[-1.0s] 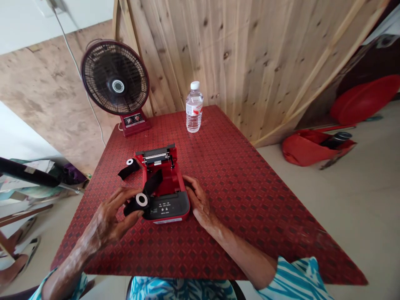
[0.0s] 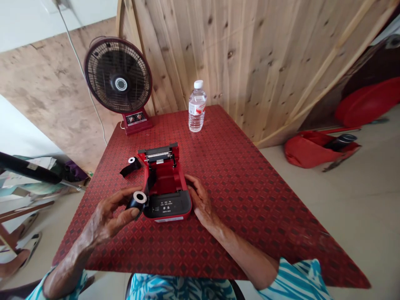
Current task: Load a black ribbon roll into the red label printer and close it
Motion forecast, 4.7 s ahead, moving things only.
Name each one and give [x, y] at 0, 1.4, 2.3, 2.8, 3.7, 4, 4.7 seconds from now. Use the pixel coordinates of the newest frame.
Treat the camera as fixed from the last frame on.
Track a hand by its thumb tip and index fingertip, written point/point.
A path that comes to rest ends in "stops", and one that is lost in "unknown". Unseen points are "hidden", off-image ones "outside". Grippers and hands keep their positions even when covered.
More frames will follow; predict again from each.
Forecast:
red label printer with black lid: [166, 189] [161, 190] [161, 190] [161, 190] [161, 190] [161, 190] [154, 199]
black ribbon roll with white core: [137, 203] [138, 228] [153, 198] [162, 180] [165, 185] [163, 187] hidden
left hand: [136, 207]/[139, 191] [132, 239]/[146, 215] [154, 203]/[156, 186] [160, 182]/[166, 173] [156, 205]/[160, 196] [159, 215]/[164, 214] [161, 224]/[167, 220]
right hand: [188, 185]/[182, 176] [167, 227]/[157, 210] [162, 244]/[150, 233] [204, 172]/[197, 165] [195, 183]/[190, 180] [195, 183]/[191, 179] [182, 164]/[173, 171]

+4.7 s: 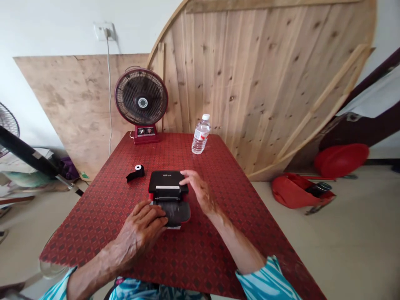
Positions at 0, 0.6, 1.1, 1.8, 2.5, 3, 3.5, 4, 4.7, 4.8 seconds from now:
black ribbon roll with white core: hidden hidden hidden [167, 191] [165, 192] [168, 190] [114, 161] [128, 166] hidden hidden
left hand: [165, 225]/[170, 223] [157, 223]/[158, 197] [150, 202]/[150, 189] [151, 204]/[154, 193] [164, 190]/[170, 190] [162, 189]/[167, 183] [121, 157]/[116, 150] [133, 160]/[133, 155] [138, 171]/[142, 167] [137, 170]/[140, 164]
right hand: [188, 177]/[179, 182] [185, 191]/[180, 182] [188, 195]/[183, 188] stops

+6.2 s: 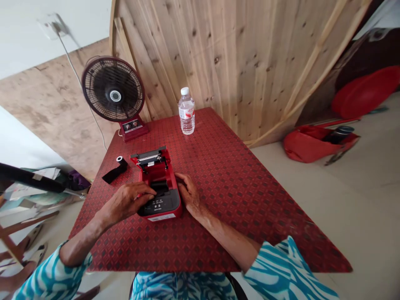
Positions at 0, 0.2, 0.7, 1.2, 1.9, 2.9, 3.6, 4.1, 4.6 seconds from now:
black ribbon roll with white core: [158, 185] [157, 186] [158, 185] [156, 183] [152, 189] [150, 191] hidden hidden hidden
left hand: [152, 198]/[156, 197] [154, 196]/[157, 196] [155, 193]/[159, 193] [156, 207]/[161, 207] [157, 220]/[163, 213] [157, 221]/[163, 214] [143, 213]/[143, 195] [136, 199]/[137, 187] [140, 198]/[143, 181]
right hand: [179, 183]/[173, 175] [179, 184]/[172, 175] [179, 184]/[172, 175] [179, 184]/[173, 175] [183, 174]/[178, 170] [164, 153]/[158, 153] [178, 194]/[167, 185] [193, 180]/[186, 172] [183, 184]/[177, 182]

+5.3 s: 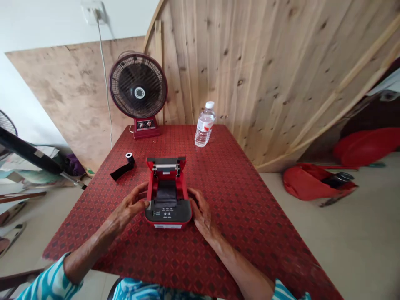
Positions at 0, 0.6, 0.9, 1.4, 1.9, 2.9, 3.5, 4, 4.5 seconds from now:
black ribbon roll with white core: [167, 187] [166, 186] [165, 188] [164, 187] [166, 188] [126, 195] [130, 196] [130, 203] [127, 195]
left hand: [150, 200]/[154, 182] [159, 183]/[164, 182] [153, 190]/[164, 184] [155, 183]/[172, 180] [157, 189]/[170, 183] [126, 197]/[116, 202] [125, 194]/[133, 188] [127, 203]/[132, 198] [121, 191]/[122, 198]

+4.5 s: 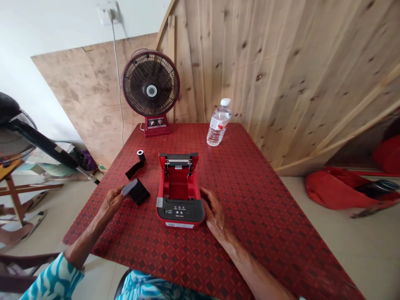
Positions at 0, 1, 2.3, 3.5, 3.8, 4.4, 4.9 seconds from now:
black ribbon roll with white core: [138, 192] [133, 191] [163, 214] [171, 196] [173, 204] [170, 206] [170, 208]
left hand: [132, 187]/[132, 194] [131, 195]/[134, 185] [147, 225]/[160, 212] [166, 199]/[164, 190] [166, 207]/[166, 200] [164, 210]/[163, 203] [162, 209]/[162, 204]

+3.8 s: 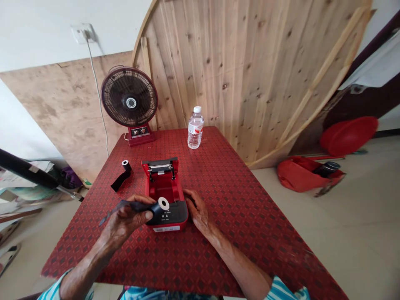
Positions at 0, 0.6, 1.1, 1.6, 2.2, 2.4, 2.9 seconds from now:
red label printer with black lid: [164, 197] [165, 198] [165, 197] [165, 196] [166, 197] [164, 192] [164, 189]
black ribbon roll with white core: [158, 208] [155, 211] [155, 213] [157, 218] [161, 295] hidden hidden
left hand: [151, 213]/[151, 206] [149, 215]/[148, 210] [148, 215]/[148, 210] [148, 216]/[149, 212] [142, 209]/[142, 209] [124, 218]/[125, 215] [139, 278]/[145, 275]
right hand: [187, 198]/[179, 192] [187, 198]/[179, 193] [186, 198]/[179, 192] [187, 198]/[180, 193] [187, 198]/[180, 192] [187, 198]/[180, 193] [183, 189]/[178, 184]

